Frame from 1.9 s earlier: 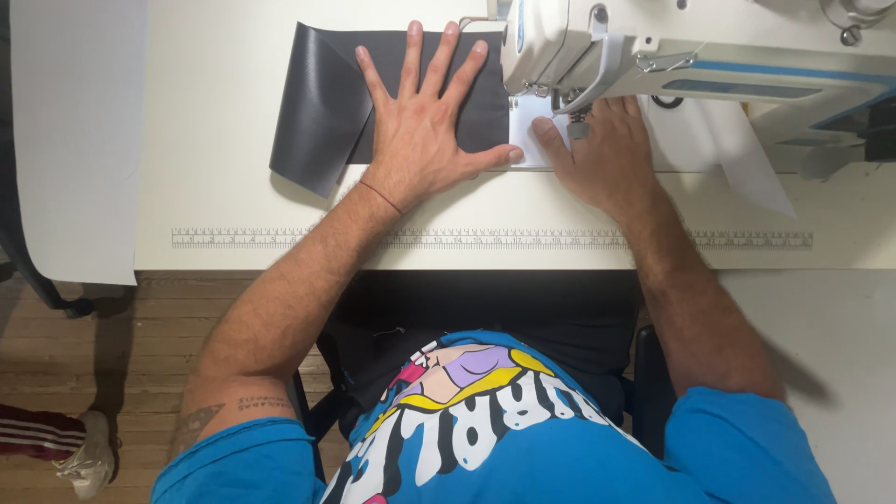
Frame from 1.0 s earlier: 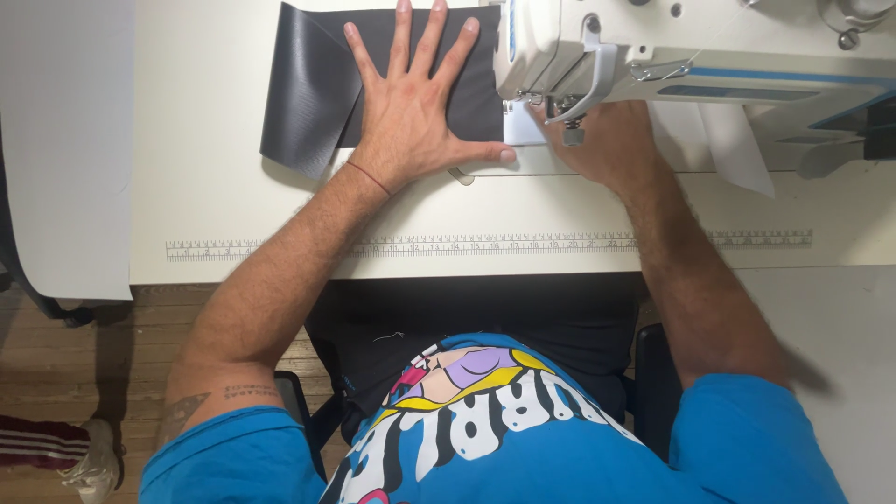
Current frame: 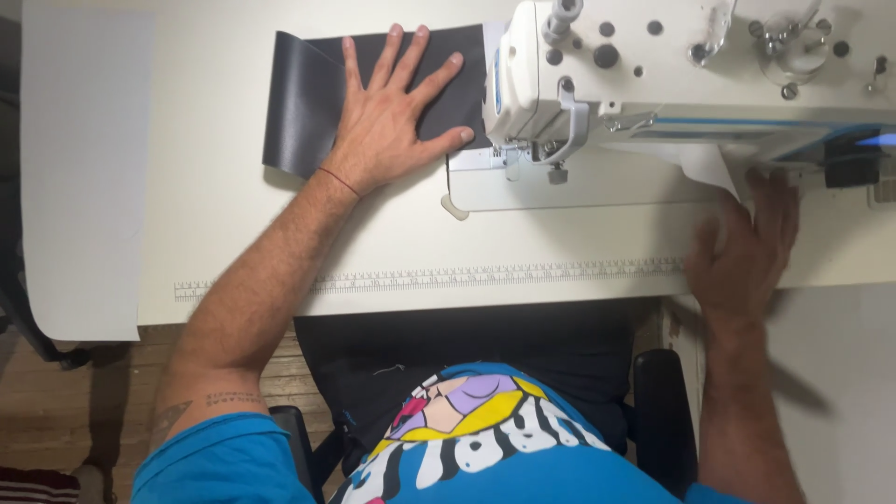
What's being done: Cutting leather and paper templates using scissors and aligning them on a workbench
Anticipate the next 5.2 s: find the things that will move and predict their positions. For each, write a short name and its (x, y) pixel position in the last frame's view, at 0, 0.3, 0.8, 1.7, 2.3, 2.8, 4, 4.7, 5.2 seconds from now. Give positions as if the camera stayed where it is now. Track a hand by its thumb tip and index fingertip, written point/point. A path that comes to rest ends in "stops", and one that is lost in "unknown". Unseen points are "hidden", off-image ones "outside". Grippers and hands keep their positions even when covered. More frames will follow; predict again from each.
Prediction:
black and white leather strip with eyelets: (482, 87) (486, 94) (485, 87) (482, 90) (471, 76) (473, 72) (465, 64) (411, 60) (369, 95)
left hand: (471, 137)/(462, 59) (474, 141)/(464, 63) (473, 131)/(463, 56) (472, 135)/(458, 60) (463, 120)/(439, 51) (469, 121)/(439, 51) (462, 91)/(478, 51) (430, 92)/(424, 43) (407, 118)/(375, 70)
right hand: (716, 221)/(737, 186) (706, 227)/(723, 190) (728, 226)/(744, 215) (725, 235)/(740, 223) (632, 137)/(632, 152) (630, 113)/(630, 126) (649, 209)/(646, 215) (637, 168)/(632, 176) (614, 81)/(606, 100)

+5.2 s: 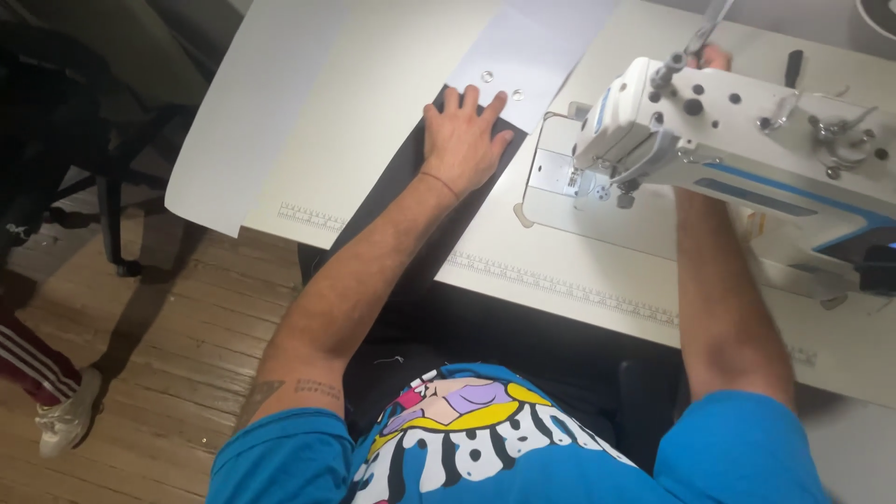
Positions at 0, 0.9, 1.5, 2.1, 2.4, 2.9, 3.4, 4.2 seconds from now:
black and white leather strip with eyelets: (487, 106) (463, 171) (467, 145) (448, 136) (447, 135) (402, 146) stops
black-handled scissors: hidden (659, 311) (536, 273) (517, 246) (515, 244) (583, 273) (547, 250) (591, 249)
left hand: (512, 132)/(499, 90) (481, 200)/(451, 150) (471, 190)/(452, 156) (472, 190)/(446, 152) (473, 191)/(446, 152) (390, 159)/(354, 127) (415, 266)/(402, 234) (367, 267)/(347, 272)
right hand: (691, 151)/(679, 167) (688, 339)/(660, 304) (542, 288)/(520, 289) (513, 251)/(507, 267) (503, 253)/(503, 264) (574, 313)/(591, 275) (555, 300)/(555, 247) (565, 273)/(567, 242)

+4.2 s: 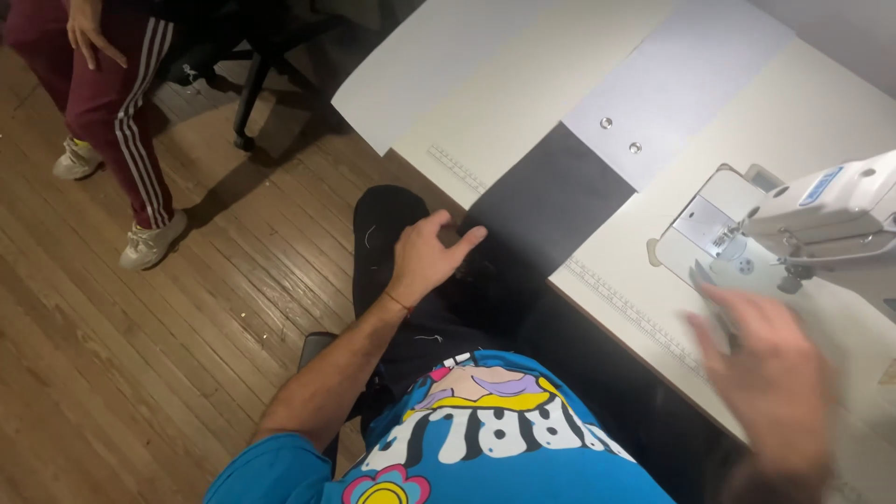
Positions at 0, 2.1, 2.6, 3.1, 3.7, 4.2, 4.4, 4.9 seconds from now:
black and white leather strip with eyelets: (599, 155) (599, 155) (599, 155) (599, 155) (599, 155) (599, 155) (599, 155) (601, 79)
long plain white sheet: (427, 59) (504, 178) (613, 109) (604, 113) (604, 82) (587, 134) (568, 167) (535, 174)
black-handled scissors: (720, 311) (730, 334) stops
right hand: (679, 323)/(694, 295) (541, 259)/(534, 192) (634, 106)/(646, 122) (634, 101)/(650, 118) (625, 85)/(650, 81) (630, 118)/(636, 106) (602, 174)/(605, 160) (620, 167)/(623, 196)

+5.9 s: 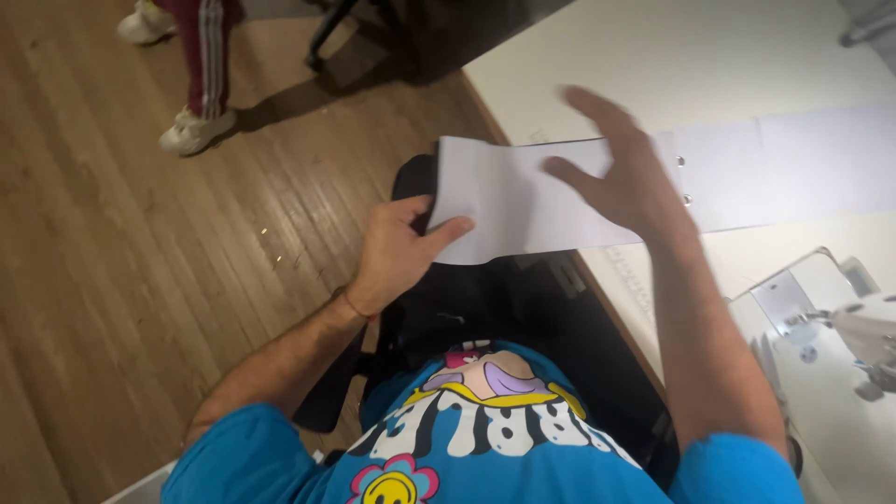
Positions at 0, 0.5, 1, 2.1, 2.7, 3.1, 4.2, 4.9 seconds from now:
black and white leather strip with eyelets: (686, 182) (641, 197) (425, 230) (314, 355) (354, 226) (572, 50) (609, 107) (645, 122)
long plain white sheet: (546, 199) (513, 206) (256, 108) (310, 244) (453, 81) (712, 181) (641, 227) (672, 230)
black-handled scissors: (777, 399) (777, 399) (777, 399) (777, 399) (777, 399) (777, 399) (813, 451) outside
left hand: (477, 222)/(455, 223) (439, 237)/(425, 220) (85, 93)/(59, 68) (180, 237)/(197, 213) (391, 31)/outside (815, 161)/(796, 156) (733, 328)/(746, 311) (762, 325)/(780, 287)
right hand: (543, 172)/(566, 95) (425, 166)/(430, 156) outside (394, 158)/(397, 158) (549, 115)/(554, 155) (699, 252)/(691, 232) (798, 454)/(817, 446) (675, 368)/(731, 357)

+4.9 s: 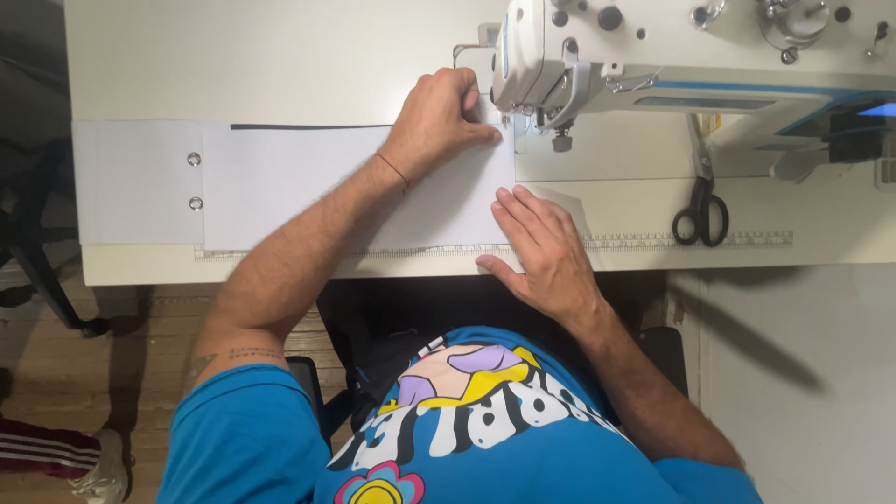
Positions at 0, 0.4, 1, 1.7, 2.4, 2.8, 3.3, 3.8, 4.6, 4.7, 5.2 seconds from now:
black and white leather strip with eyelets: (185, 183) (185, 179) (185, 179) (184, 179) (186, 175) (185, 175) (186, 173) (188, 173) (189, 155) stops
long plain white sheet: (350, 182) (349, 178) (348, 177) (350, 177) (351, 173) (348, 165) (349, 167) (352, 162) (350, 144) (349, 143) (354, 137)
left hand: (496, 140)/(460, 113) (494, 133)/(462, 108) (493, 129)/(464, 112) (479, 123)/(460, 111) (478, 117)/(455, 103) (479, 121)/(454, 100) (483, 116)/(450, 94) (484, 107)/(456, 90) (497, 164)/(488, 92) (496, 163)/(488, 91) (501, 154)/(491, 80)
right hand: (477, 258)/(493, 204) (476, 254)/(494, 198) (477, 253)/(494, 198) (677, 198)/(717, 172) (731, 193)/(780, 164) (733, 182)/(748, 172) (473, 250)/(500, 190) (467, 246)/(500, 182) (464, 249)/(503, 175) (465, 249)/(503, 174) (667, 178)/(703, 156)

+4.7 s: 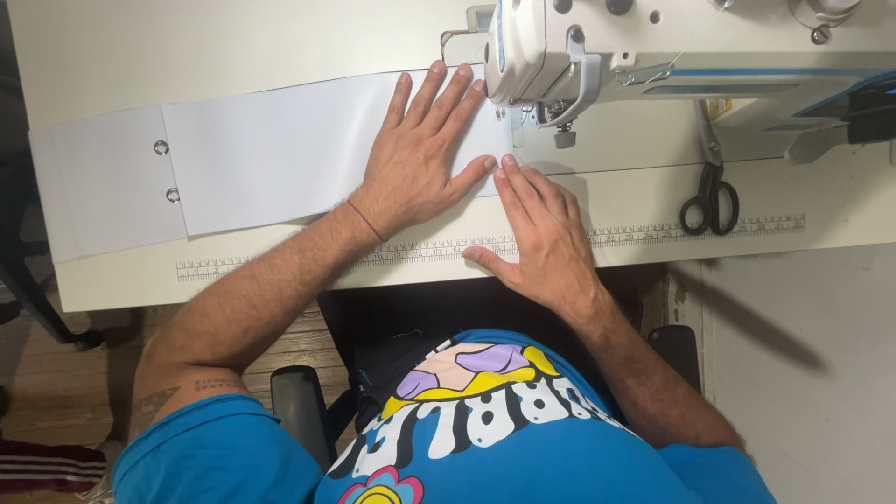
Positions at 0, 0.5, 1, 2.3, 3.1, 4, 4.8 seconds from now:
black and white leather strip with eyelets: (157, 174) (157, 167) (159, 160) (159, 148) (158, 131) (157, 119) (154, 102)
long plain white sheet: (333, 147) (338, 140) (337, 129) (337, 123) (337, 97) (335, 88) (328, 68)
left hand: (492, 160)/(480, 82) (497, 150)/(482, 69) (495, 145)/(481, 63) (497, 141)/(483, 55) (496, 112)/(480, 26) (496, 112)/(483, 29) (488, 85)/(481, 2)
right hand: (464, 253)/(500, 172) (678, 172)/(717, 146) (717, 189)/(757, 152) (724, 184)/(794, 146) (726, 183)/(794, 145) (749, 176)/(786, 145) (750, 178)/(806, 150)

